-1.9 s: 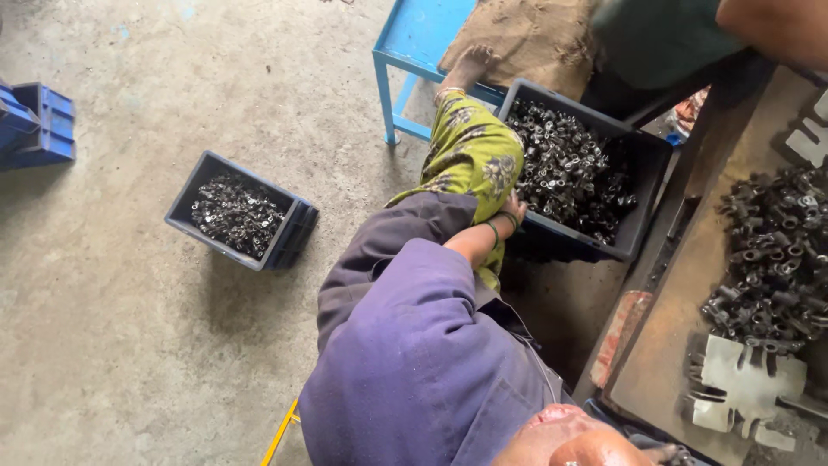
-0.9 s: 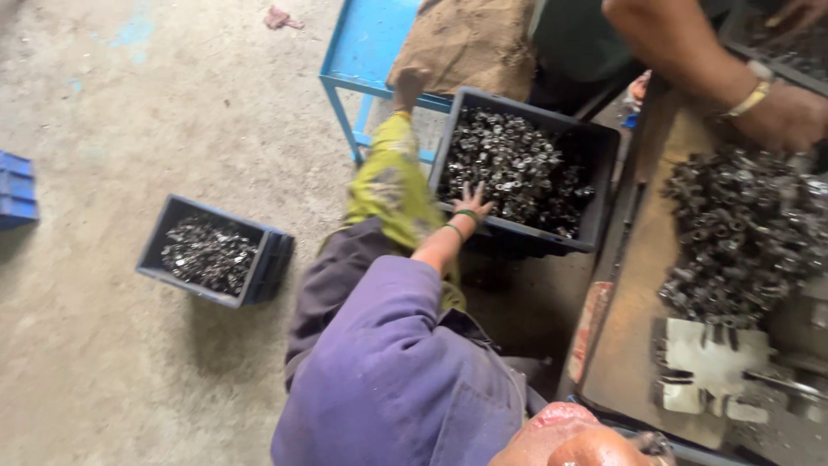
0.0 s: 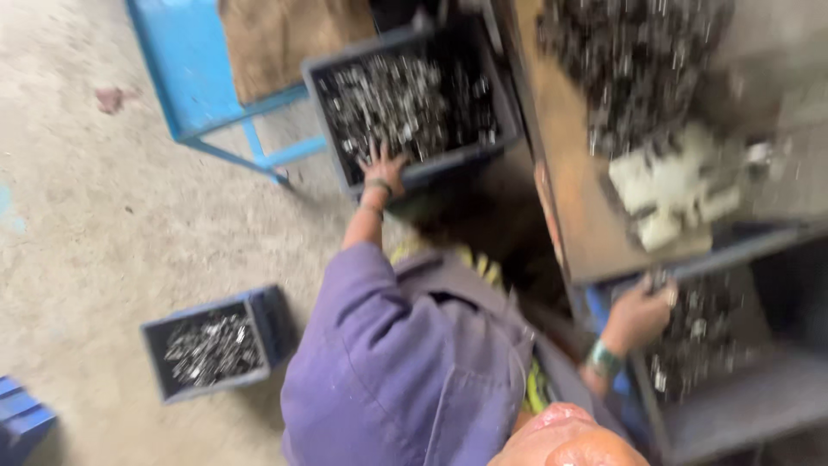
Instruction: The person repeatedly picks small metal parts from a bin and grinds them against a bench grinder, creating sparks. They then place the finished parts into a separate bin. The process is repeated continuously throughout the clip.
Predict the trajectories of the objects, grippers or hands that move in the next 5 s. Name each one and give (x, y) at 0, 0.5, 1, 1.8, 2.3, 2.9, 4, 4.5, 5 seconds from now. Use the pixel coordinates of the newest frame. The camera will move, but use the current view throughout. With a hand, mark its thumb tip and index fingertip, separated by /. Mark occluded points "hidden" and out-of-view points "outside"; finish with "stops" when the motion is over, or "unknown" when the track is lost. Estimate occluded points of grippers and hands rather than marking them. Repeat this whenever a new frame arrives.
small metal part: (660, 281) (663, 286) (661, 289) (668, 298) (664, 302) (642, 223) (656, 213) (654, 222) (589, 195)
left hand: (400, 187)/(410, 150) (398, 189)/(410, 151) (398, 188)/(410, 151) (405, 195)/(407, 155) (399, 199)/(399, 155) (437, 169)/(439, 132) (540, 172)/(558, 151) (545, 185)/(567, 163) (582, 190)/(607, 176)
right hand: (647, 277)/(666, 279) (652, 280)/(669, 281) (652, 284)/(669, 284) (655, 295)/(681, 295) (650, 303)/(674, 305) (636, 221)/(648, 229) (648, 211)/(657, 224) (642, 216)/(648, 233) (596, 211)/(605, 207)

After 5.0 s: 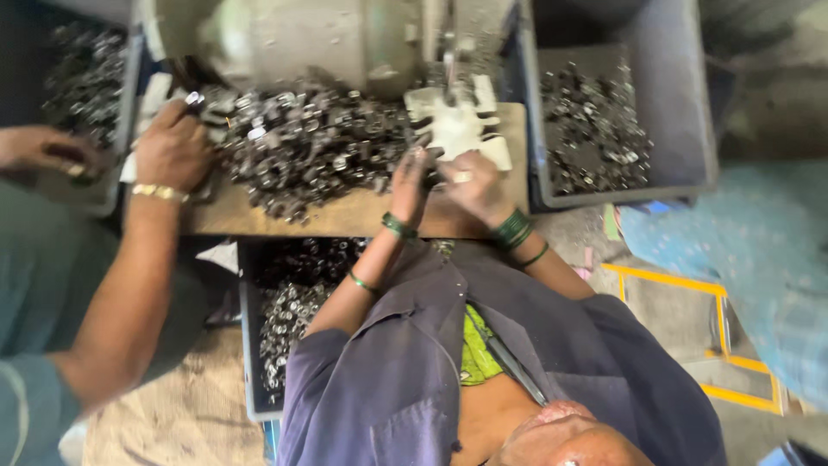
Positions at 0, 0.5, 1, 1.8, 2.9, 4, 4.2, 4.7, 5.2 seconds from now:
small metal part: (433, 168) (405, 265) (383, 229) (386, 231) hidden hidden hidden hidden hidden
handful of small metal parts: hidden hidden hidden (572, 126) (537, 135) (527, 153) (524, 158) (508, 162) (512, 157)
left hand: (425, 168)/(418, 142) (412, 237)/(404, 235) (388, 227)/(385, 220) (394, 229)/(395, 217) (511, 122)/(528, 115) (507, 138)/(520, 133) (504, 143)/(521, 137) (484, 151)/(500, 141) (495, 137)/(515, 126)
right hand: (450, 171)/(449, 165) (551, 79)/(594, 60) (530, 170)/(528, 130) (548, 139)/(559, 108) (569, 174)/(537, 171) (560, 188)/(534, 180) (536, 196)/(514, 170) (528, 156)/(524, 150) (529, 102)/(537, 81)

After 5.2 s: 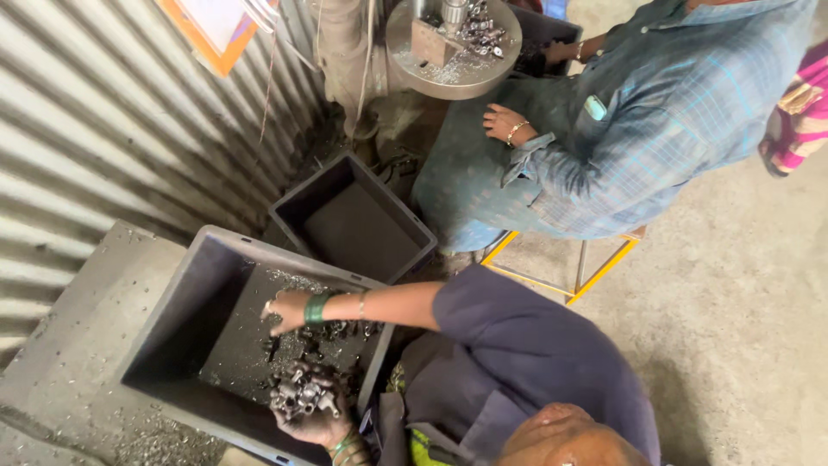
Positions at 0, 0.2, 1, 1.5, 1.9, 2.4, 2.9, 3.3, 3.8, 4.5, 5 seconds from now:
handful of small metal parts: (304, 392) (311, 397) (315, 392) (313, 393) (311, 394) (306, 400) (308, 387) (297, 378) (304, 343) (247, 436) outside
left hand: (274, 408)/(275, 378) (280, 412)/(282, 382) (283, 403)/(287, 380) (283, 407)/(283, 385) (281, 411)/(280, 391) (278, 417)/(273, 386) (287, 410)/(286, 383) (287, 386)/(285, 362) (278, 359)/(279, 334) outside/(208, 453) outside
right hand: (264, 345)/(254, 320) (288, 362)/(264, 325) (351, 351)/(332, 353) (353, 347)/(342, 352) (352, 340)/(338, 347) (346, 351)/(337, 330) (315, 358)/(299, 326) (304, 391)/(280, 376) (292, 321)/(279, 321) (286, 279)/(274, 278) (218, 460)/(203, 451)

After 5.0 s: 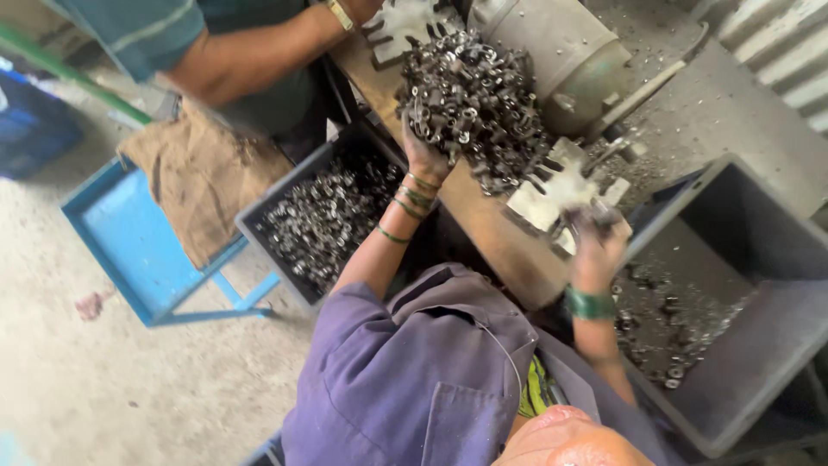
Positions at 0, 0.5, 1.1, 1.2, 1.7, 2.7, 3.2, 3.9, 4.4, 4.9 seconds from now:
handful of small metal parts: (442, 106) (492, 57) hidden hidden hidden hidden hidden hidden hidden hidden
small metal part: hidden hidden hidden hidden (551, 143) (563, 232) (589, 215) (595, 209) (589, 205) (594, 199)
left hand: (411, 99)/(440, 86) (477, 19)/(494, 12) (538, 99)/(555, 56) (535, 111)/(549, 73) (531, 102)/(537, 53) (460, 189)/(437, 120) (451, 161)/(427, 120) (451, 157)/(434, 120) (453, 152)/(435, 116) (457, 147)/(438, 112)
right hand: (584, 212)/(597, 204) (525, 63)/(536, 46) (556, 99)/(573, 96) (551, 104)/(566, 98) (541, 136)/(558, 127) (553, 229)/(570, 221) (577, 216)/(591, 228) (586, 208)/(598, 219) (578, 203)/(589, 215) (582, 198)/(593, 212)

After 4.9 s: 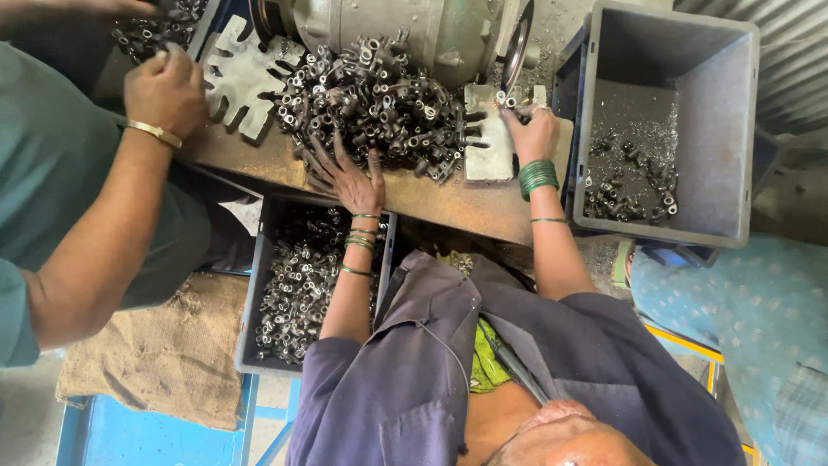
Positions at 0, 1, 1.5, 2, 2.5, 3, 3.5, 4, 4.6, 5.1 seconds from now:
gray plastic bin: (665, 126) (665, 126) (651, 130) (686, 116) (711, 110) stops
small metal part: (514, 106) (574, 173) hidden hidden hidden hidden hidden hidden hidden hidden
handful of small metal parts: hidden hidden hidden hidden (601, 161) (598, 148) (601, 129) (569, 136) (573, 166) (597, 145)
left hand: (374, 149)/(334, 131) (434, 214)/(436, 199) (558, 239)/(562, 230) (566, 225)/(578, 210) (591, 177)/(605, 129) (614, 160)/(620, 121) (607, 95)/(627, 91) (555, 123)/(562, 104) (556, 158)/(566, 132) (596, 132)/(607, 116)
right hand: (503, 112)/(520, 117) (559, 175)/(570, 163) (632, 255)/(635, 227) (630, 236)/(636, 216) (624, 177)/(611, 139) (591, 168)/(592, 140) (596, 146)/(592, 120) (598, 114)/(600, 90) (595, 170)/(582, 144) (612, 135)/(602, 128)

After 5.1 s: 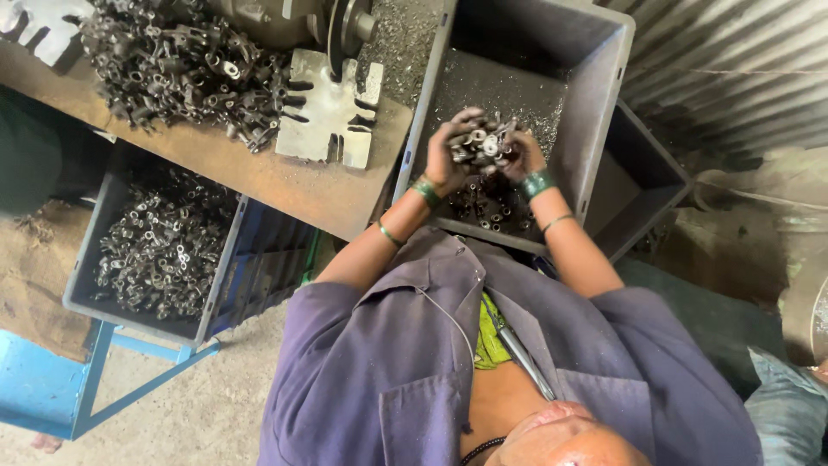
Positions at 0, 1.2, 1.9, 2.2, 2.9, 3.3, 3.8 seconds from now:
handful of small metal parts: (479, 144) (490, 137) (447, 149) (413, 171) (443, 179) (425, 178) (418, 186)
left hand: (468, 129)/(484, 113) (466, 109)/(496, 98) (426, 125)/(444, 117) (392, 149)/(410, 141) (432, 146)/(459, 137) (410, 148)/(440, 137) (389, 157)/(425, 142)
right hand: (503, 136)/(499, 126) (473, 137)/(491, 130) (488, 142)/(498, 131) (447, 135)/(455, 129) (456, 198)/(445, 165) (516, 218)/(509, 172) (476, 226)/(473, 187)

